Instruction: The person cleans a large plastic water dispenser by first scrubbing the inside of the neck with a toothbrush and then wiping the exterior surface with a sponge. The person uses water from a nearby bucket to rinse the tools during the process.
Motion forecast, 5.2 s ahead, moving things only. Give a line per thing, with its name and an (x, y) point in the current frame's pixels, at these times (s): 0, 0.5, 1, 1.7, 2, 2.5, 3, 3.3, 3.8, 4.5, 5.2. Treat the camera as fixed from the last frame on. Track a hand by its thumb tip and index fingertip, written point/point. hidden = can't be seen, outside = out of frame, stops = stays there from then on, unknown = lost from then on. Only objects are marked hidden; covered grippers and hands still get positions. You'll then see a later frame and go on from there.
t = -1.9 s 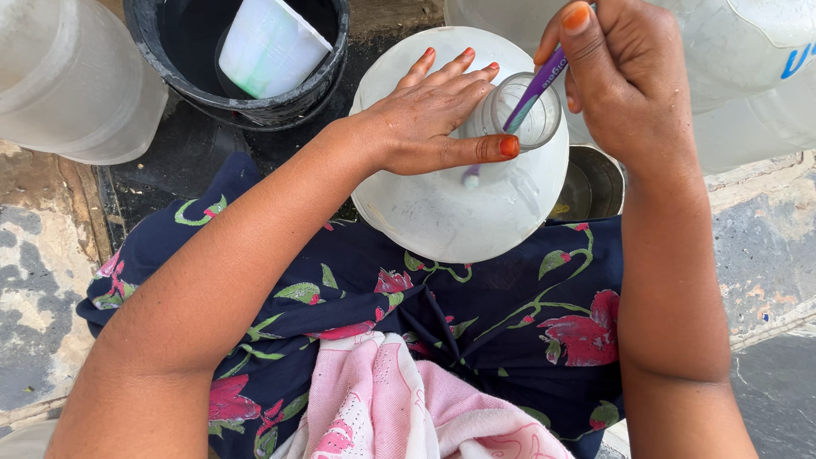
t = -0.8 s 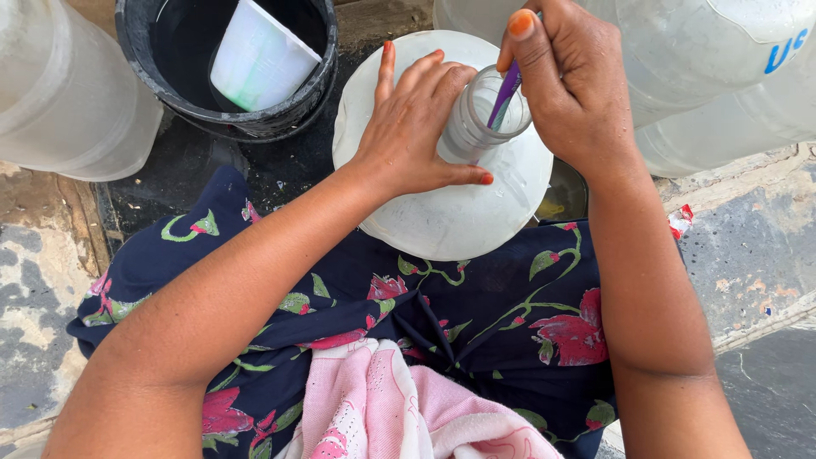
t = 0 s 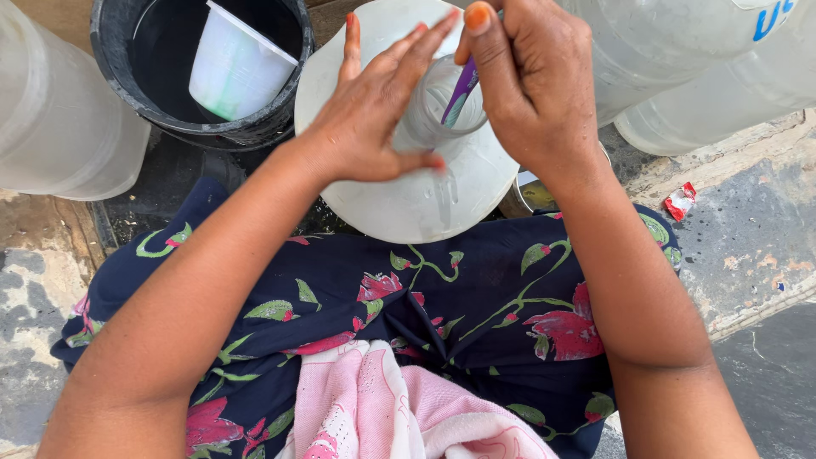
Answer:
large clear plastic water jug: (411, 128) (409, 128) (408, 132) (409, 133) (410, 133) (411, 135) (410, 135) (412, 136) (415, 135) (416, 136) (421, 140)
purple and teal toothbrush: (463, 89) (448, 98) (434, 108) (385, 88) (371, 89) (374, 114) (347, 126) (357, 120) (515, 111) (488, 129) (422, 144)
left hand: (447, 175)/(447, 21) (450, 166)/(452, 50) (450, 150)/(462, 61) (418, 209)/(449, 57) (418, 210)/(445, 55) (456, 173)/(455, 56) (461, 172)/(459, 65) (461, 173)/(463, 65) (447, 180)/(468, 69) (434, 202)/(466, 71) (434, 208)/(468, 80)
right hand: (481, 16)/(480, 61) (490, 21)/(489, 64) (485, 28)/(495, 75) outside/(527, 22) (527, 18)/(510, 27) (501, 22)/(493, 45) (474, 27)/(481, 38) (475, 23)/(488, 52) (634, 16)/(631, 53) (575, 62)/(564, 85) (508, 81)/(514, 100)

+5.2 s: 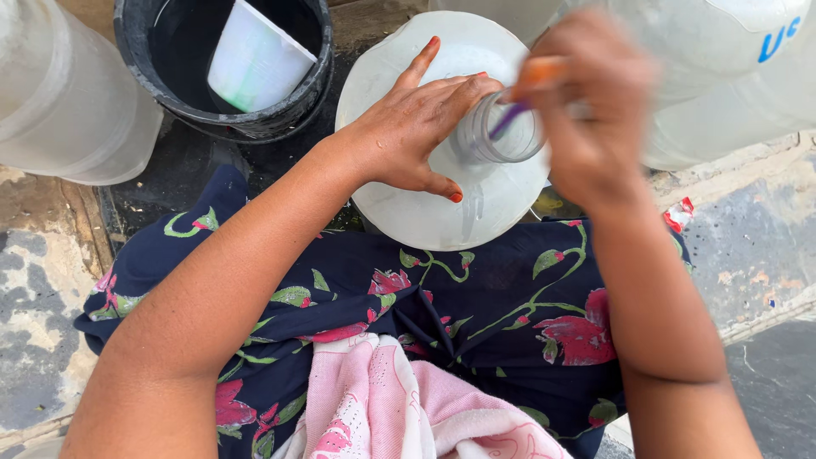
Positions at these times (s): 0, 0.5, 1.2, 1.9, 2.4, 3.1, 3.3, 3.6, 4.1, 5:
large clear plastic water jug: (446, 135) (446, 122) (444, 106) (439, 95) (426, 119) (401, 134) (399, 124) (410, 116) (444, 98) (427, 104)
purple and teal toothbrush: (510, 115) (776, 121) (603, 158) (597, 172) (591, 187) stops
yellow sponge: (547, 202) (547, 202) (547, 202) (568, 149) (602, 96) (508, 104) (507, 103) (533, 93) (554, 111) (474, 161)
left hand: (453, 203)/(498, 79) (468, 178)/(487, 58) (475, 141)/(474, 34) (461, 123)/(449, 23) (462, 118)/(440, 62) (445, 125)/(415, 81) (459, 97)/(410, 33) (471, 61)/(436, 8) (424, 76)/(412, 15) (375, 18)/(348, 5)
right hand: (548, 78)/(547, 98) outside (549, 169)/(549, 156) (560, 161)/(554, 158) (581, 94)/(585, 82) (499, 131)/(500, 89) (488, 147)/(502, 94) (525, 132)/(527, 85) (473, 156)/(496, 100) (429, 210)/(451, 142)

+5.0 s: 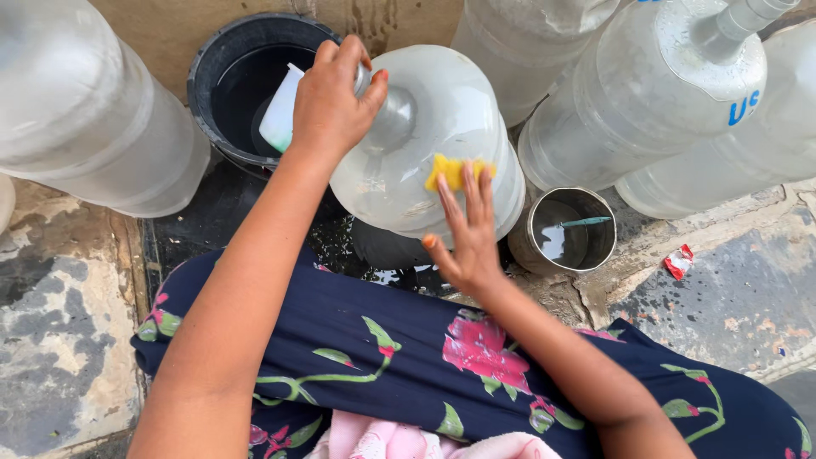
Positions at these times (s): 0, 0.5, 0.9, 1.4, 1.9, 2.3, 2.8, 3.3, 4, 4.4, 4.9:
large clear plastic water jug: (427, 143) (419, 159) (408, 153) (406, 159) (397, 169) (401, 161) (391, 159) (394, 155) (390, 150) (394, 147) (393, 155)
yellow sponge: (456, 171) (427, 66) (416, 146) (394, 74) (494, 164) (451, 129) (475, 142) (510, 175) (501, 171) (437, 159) (464, 125)
left hand: (385, 74)/(364, 64) (373, 90)/(356, 78) (375, 96)/(358, 83) (376, 93)/(356, 85) (327, 108)/(315, 107) (307, 102)/(292, 100) (284, 103)/(271, 107) (290, 99)/(278, 102) (289, 82)/(281, 86) (287, 81)/(277, 85) (293, 90)/(283, 93)
right hand: (428, 231)/(447, 173) (431, 85)/(430, 69) (386, 227)/(399, 154) (389, 102)/(389, 83) (510, 159)/(497, 154) (449, 181)/(458, 134) (488, 152)/(477, 140) (507, 181)/(511, 168) (508, 176)/(505, 166) (430, 225)/(445, 167) (500, 157)/(476, 129)

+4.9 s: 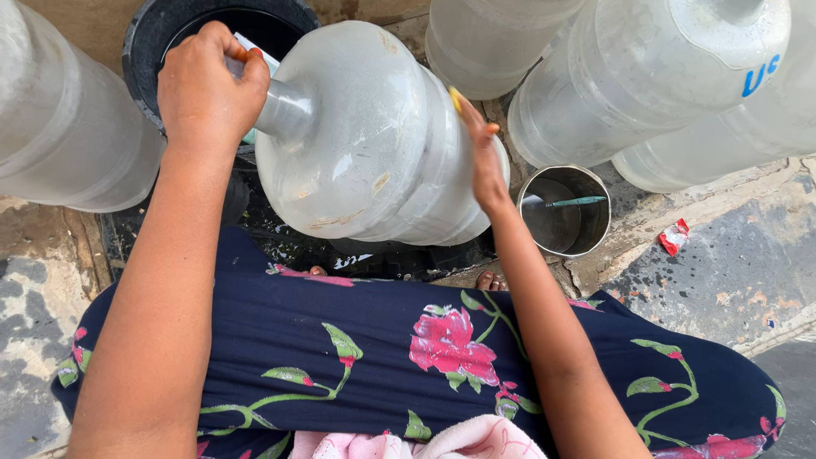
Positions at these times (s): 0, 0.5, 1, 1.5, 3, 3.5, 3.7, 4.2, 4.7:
large clear plastic water jug: (375, 135) (370, 133) (370, 130) (377, 131) (385, 116) (388, 108) (392, 108) (394, 114) (386, 114)
yellow sponge: (455, 98) (396, 190) (510, 162) hidden (498, 133) (441, 126) (455, 130) (420, 173) (448, 99)
left hand: (252, 60)/(240, 64) (261, 53)/(243, 62) (253, 54)/(238, 57) (255, 43)/(223, 61) (284, 66)/(264, 48) (284, 53)/(262, 36) (302, 61)/(269, 31) (332, 62)/(291, 37) (362, 70)/(345, 44)
right hand: (495, 136)/(469, 101) (368, 264)/(388, 193) (525, 171)/(510, 163) (556, 155)/(506, 155) (491, 161)/(501, 135) (424, 208)/(443, 146) (434, 189)/(465, 120) (391, 246)/(407, 183) (405, 177)/(426, 113)

